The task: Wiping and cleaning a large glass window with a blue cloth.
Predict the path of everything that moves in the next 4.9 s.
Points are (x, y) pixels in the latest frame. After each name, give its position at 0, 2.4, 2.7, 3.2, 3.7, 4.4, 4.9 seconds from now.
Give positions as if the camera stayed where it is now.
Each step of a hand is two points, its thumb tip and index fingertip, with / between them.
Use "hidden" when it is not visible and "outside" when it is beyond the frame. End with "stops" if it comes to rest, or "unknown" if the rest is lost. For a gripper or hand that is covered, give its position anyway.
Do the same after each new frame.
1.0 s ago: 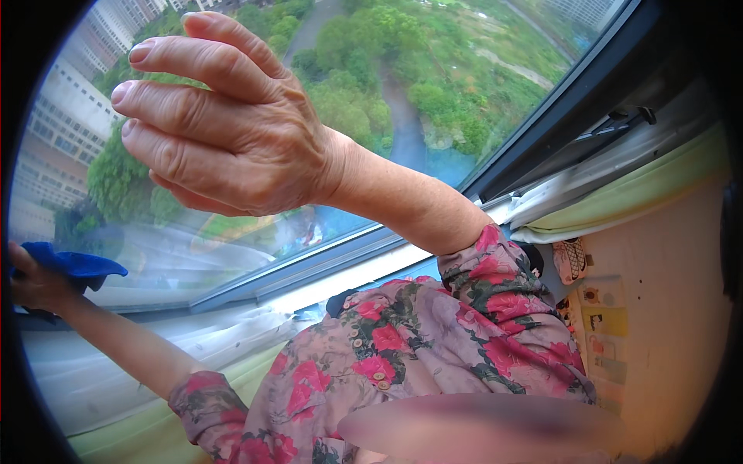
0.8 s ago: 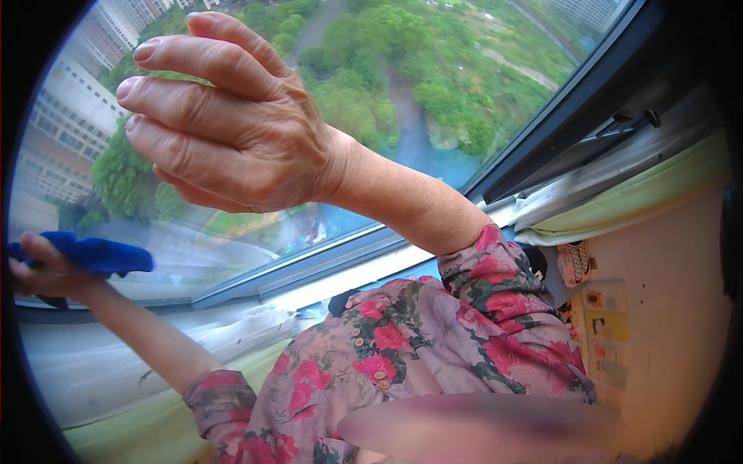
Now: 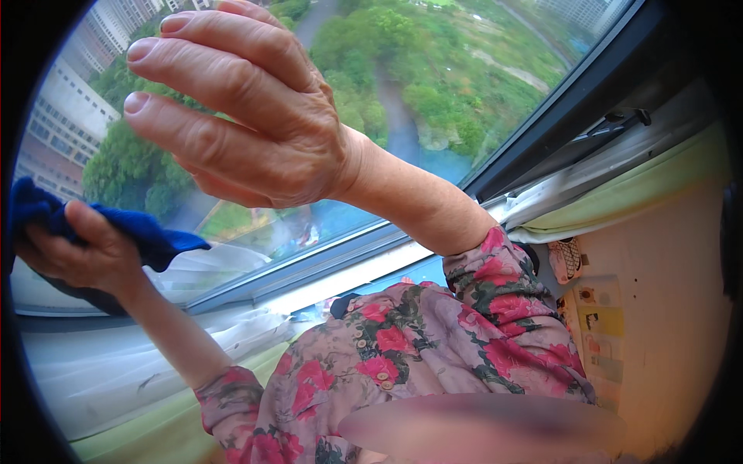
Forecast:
blue cloth: (104, 232) (71, 249) (82, 248) (50, 255) (37, 293) hidden hidden
right hand: (163, 149)/(139, 132) (175, 135)/(151, 114) (182, 136)/(148, 113) (92, 224)/(60, 216) (104, 210)/(75, 201) (106, 222)/(79, 217) (108, 211)/(85, 197)

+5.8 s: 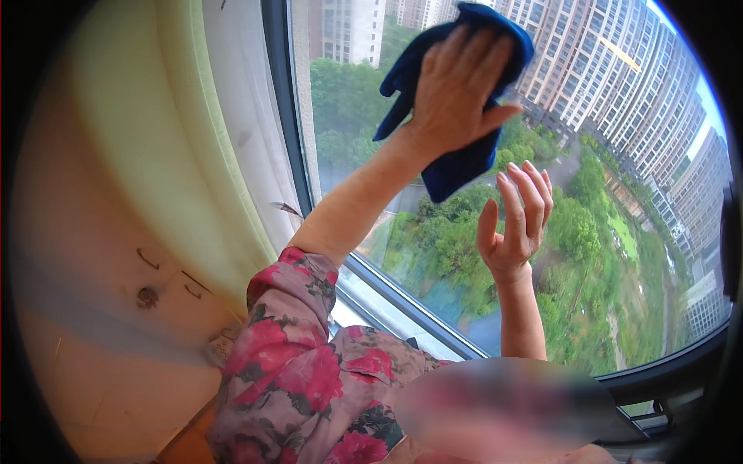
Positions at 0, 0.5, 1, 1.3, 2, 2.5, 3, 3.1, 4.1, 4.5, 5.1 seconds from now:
blue cloth: (457, 95) (350, 85) (311, 109) (325, 165) (417, 238) (409, 219) (411, 226) (418, 225) (382, 145) (354, 129) (297, 105)
white sheer curtain: (250, 128) (250, 128) (250, 128) (250, 128) (250, 128) (274, 160) (245, 185) (236, 186) (331, 174) stops
left hand: (520, 112)/(502, 45) (360, 33)/(330, 9) (310, 76)/(293, 60) (311, 134)/(297, 125) (398, 195)/(424, 192) (302, 139)/(308, 131) (223, 133)/(234, 133) (207, 131)/(220, 133) (375, 202)/(377, 160) (339, 120)/(335, 104) (304, 106)/(289, 92)

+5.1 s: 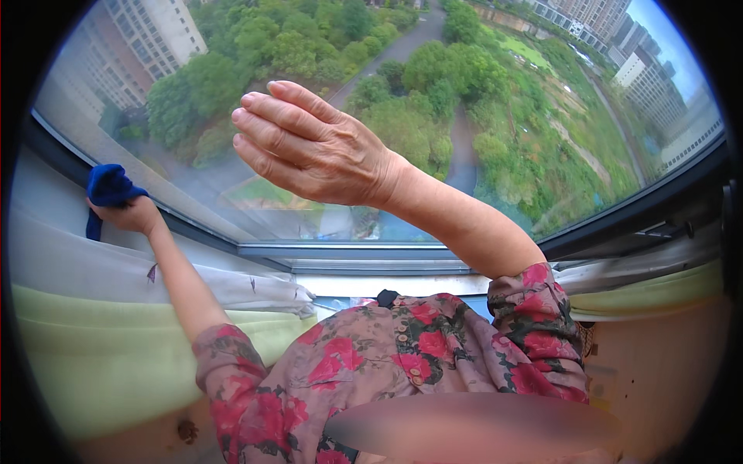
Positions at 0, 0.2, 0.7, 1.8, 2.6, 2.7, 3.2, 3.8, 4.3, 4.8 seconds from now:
blue cloth: (111, 189) (139, 208) (136, 139) (219, 90) (424, 54) (512, 59) (659, 69) (569, 23) outside (624, 28)
left hand: (117, 183)/(96, 188) (143, 196)/(126, 196) (146, 142)/(118, 131) (221, 102)/(166, 95) (337, 123)/(325, 83) (363, 124)/(347, 74) (444, 152)/(415, 53) unknown
right hand: (274, 158)/(239, 143) (267, 165)/(235, 150) (257, 170)/(230, 152) (257, 169)/(222, 168) (418, 86)/(407, 61) (490, 58)/(526, 32) unknown

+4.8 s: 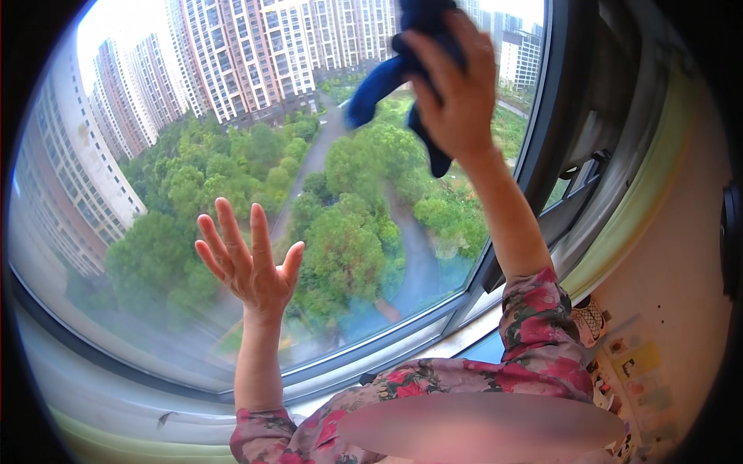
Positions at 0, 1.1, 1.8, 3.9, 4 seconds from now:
blue cloth: (416, 70) (514, 45) (326, 36) (489, 191) (476, 196)
left hand: (302, 243)/(255, 199) (299, 237)/(258, 195) (285, 242)/(242, 203) (295, 238)/(249, 195) (295, 238)/(250, 195)
right hand: (418, 68)/(415, 34) (511, 33)/(520, 14) outside (473, 203)/(491, 180) (462, 209)/(479, 186)

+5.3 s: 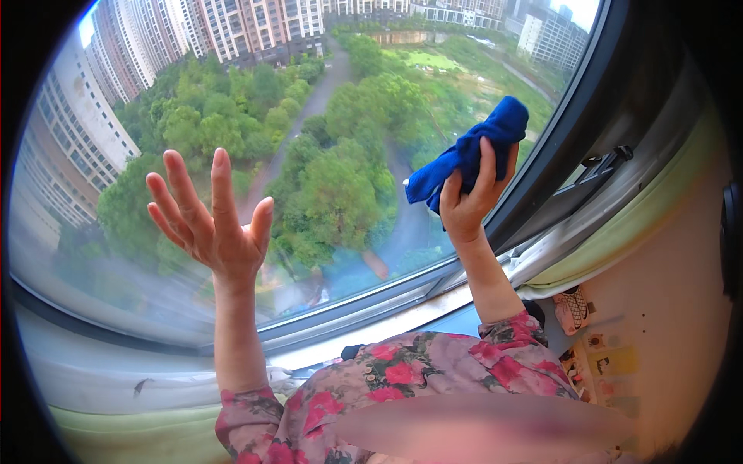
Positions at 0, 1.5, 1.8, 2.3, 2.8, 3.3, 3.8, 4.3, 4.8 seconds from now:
blue cloth: (470, 157) (278, 175) (240, 213) (268, 252) (236, 274) (191, 285) (234, 224) (177, 265) (196, 224)
left hand: (272, 195)/(221, 144) (352, 191)/(318, 181) (267, 222)/(261, 216) (295, 257)/(287, 247) (272, 270)/(230, 266) (220, 276)/(167, 288) (284, 238)/(200, 215) (233, 254)/(149, 267) (251, 215)/(158, 230)
right hand: (446, 170)/(471, 141) (392, 192)/(313, 101) (322, 159)/(296, 112) (303, 158)/(284, 126) (329, 144)/(306, 122) (332, 145)/(308, 129) (351, 146)/(328, 132) (312, 151)/(294, 150) (286, 153)/(275, 149)

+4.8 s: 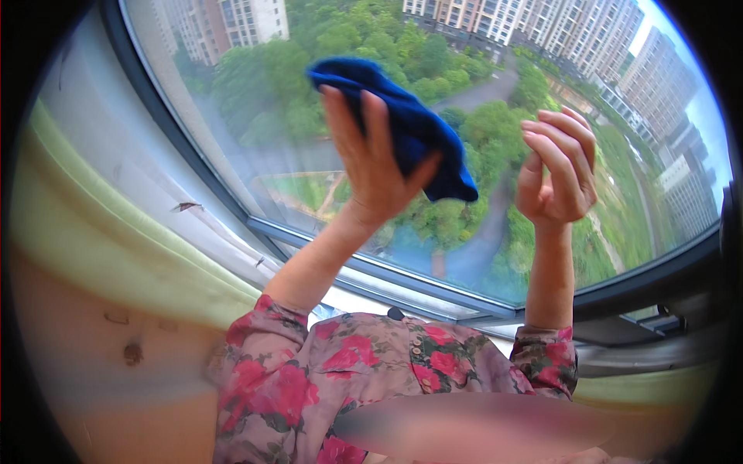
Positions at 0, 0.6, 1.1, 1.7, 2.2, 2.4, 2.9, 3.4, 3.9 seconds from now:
blue cloth: (397, 124) (451, 152) (633, 200) (578, 183) (607, 193) (657, 241) (615, 231) (594, 221) (552, 230)
left hand: (437, 155)/(369, 100) (459, 189)/(445, 158) (482, 208)/(491, 170) (468, 215)/(472, 165) stops
right hand: (532, 142)/(528, 132) (453, 194)/(452, 169) (625, 200)/(650, 196) (570, 205)/(592, 182) (607, 216)/(621, 197) (648, 246)/(662, 241) (620, 243)/(630, 225) (563, 225)/(612, 218) (540, 235)/(569, 224)

